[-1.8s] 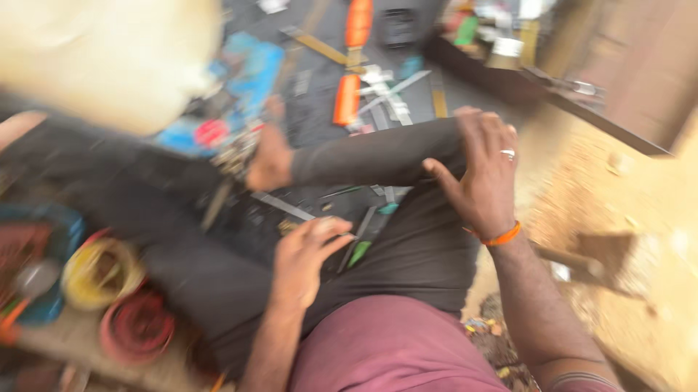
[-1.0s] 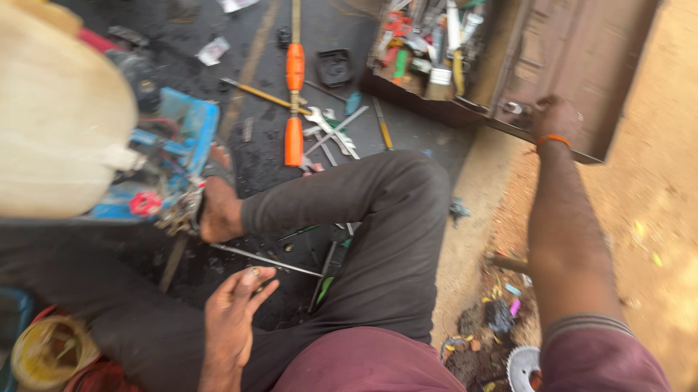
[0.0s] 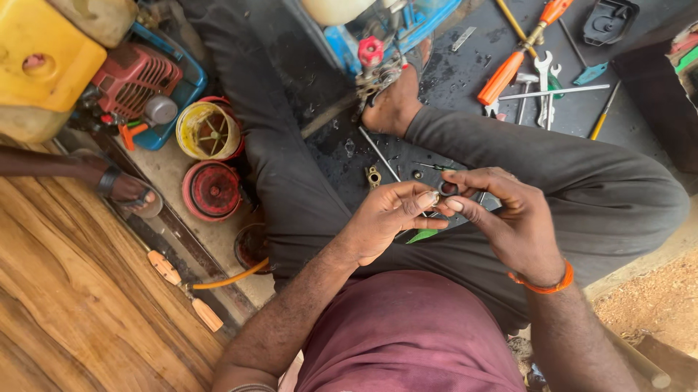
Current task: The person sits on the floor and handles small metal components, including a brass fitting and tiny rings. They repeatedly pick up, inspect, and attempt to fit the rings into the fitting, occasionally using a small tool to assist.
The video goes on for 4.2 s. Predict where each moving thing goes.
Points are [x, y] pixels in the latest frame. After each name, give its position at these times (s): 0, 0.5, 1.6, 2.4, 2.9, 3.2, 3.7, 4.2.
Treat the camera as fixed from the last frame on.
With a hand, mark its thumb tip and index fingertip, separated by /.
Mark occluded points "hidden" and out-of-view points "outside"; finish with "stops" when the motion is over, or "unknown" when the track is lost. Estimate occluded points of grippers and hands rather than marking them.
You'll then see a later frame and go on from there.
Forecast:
small shiny metal ring: [433, 196] [418, 201] [425, 221] [427, 250] [424, 214] [423, 193] [427, 190] [421, 195]
small black ring-shaped fitting: [448, 188] [413, 200] [419, 220] [421, 252] [412, 215] [416, 198] [422, 193] [416, 198]
left hand: [427, 195]/[446, 204] [409, 198]/[428, 204] [422, 232]/[419, 213] [428, 268]/[413, 249] [430, 221]/[412, 205] [411, 195]/[432, 195] [414, 194]/[421, 183] [417, 200]/[416, 185]
right hand: [456, 203]/[452, 181] [430, 210]/[423, 188] [438, 233]/[444, 222] [443, 260]/[438, 238] [431, 215]/[433, 208] [429, 208]/[436, 177] [427, 210]/[434, 184] [420, 209]/[429, 192]

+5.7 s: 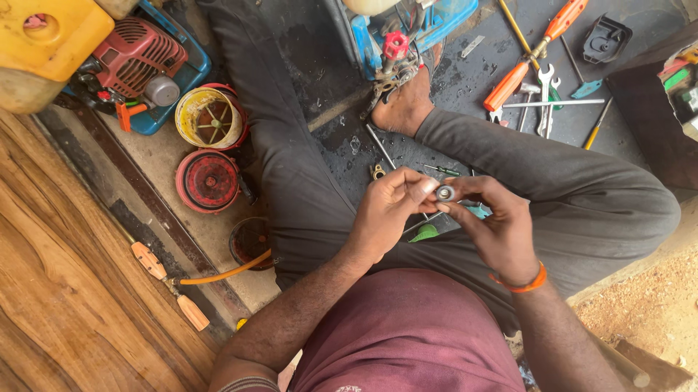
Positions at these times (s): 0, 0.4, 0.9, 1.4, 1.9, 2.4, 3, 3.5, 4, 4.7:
small shiny metal ring: [444, 193] [449, 196] [473, 192] hidden hidden hidden hidden hidden hidden hidden
small black ring-shaped fitting: [444, 193] [451, 197] [473, 192] [447, 183] [431, 177] [421, 174] stops
left hand: [429, 183]/[435, 185] [434, 190]/[454, 197] [432, 190]/[433, 183] [385, 160]/[384, 149] [304, 161]/[254, 143] [305, 147]/[244, 131] [363, 164]/[367, 149] [306, 153]/[262, 136] [306, 149]/[244, 132] [312, 149]/[256, 130]
right hand: [442, 209]/[449, 188] [444, 213]/[452, 188] [485, 196]/[472, 177] [447, 173]/[449, 160] [433, 175]/[435, 170] [456, 147]/[482, 126] [442, 140]/[456, 125] [359, 151]/[360, 139] [524, 145]/[549, 108] [533, 166]/[560, 140]

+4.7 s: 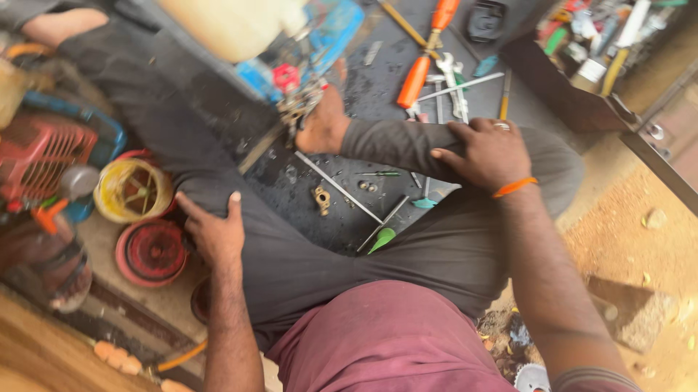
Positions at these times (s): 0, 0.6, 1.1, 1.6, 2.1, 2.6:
red-handled pliers: [414, 113] [414, 113] [404, 96] [394, 102] stops
left hand: [236, 198]/[172, 198] [234, 194]/[171, 191] [224, 197]/[161, 199] [227, 195]/[169, 196] [227, 187]/[183, 178] unknown
right hand: [436, 156]/[452, 126] [418, 94]/[413, 71] [427, 77]/[422, 72] [451, 75]/[468, 66] [413, 112]/[424, 96] [424, 151]/[425, 127]

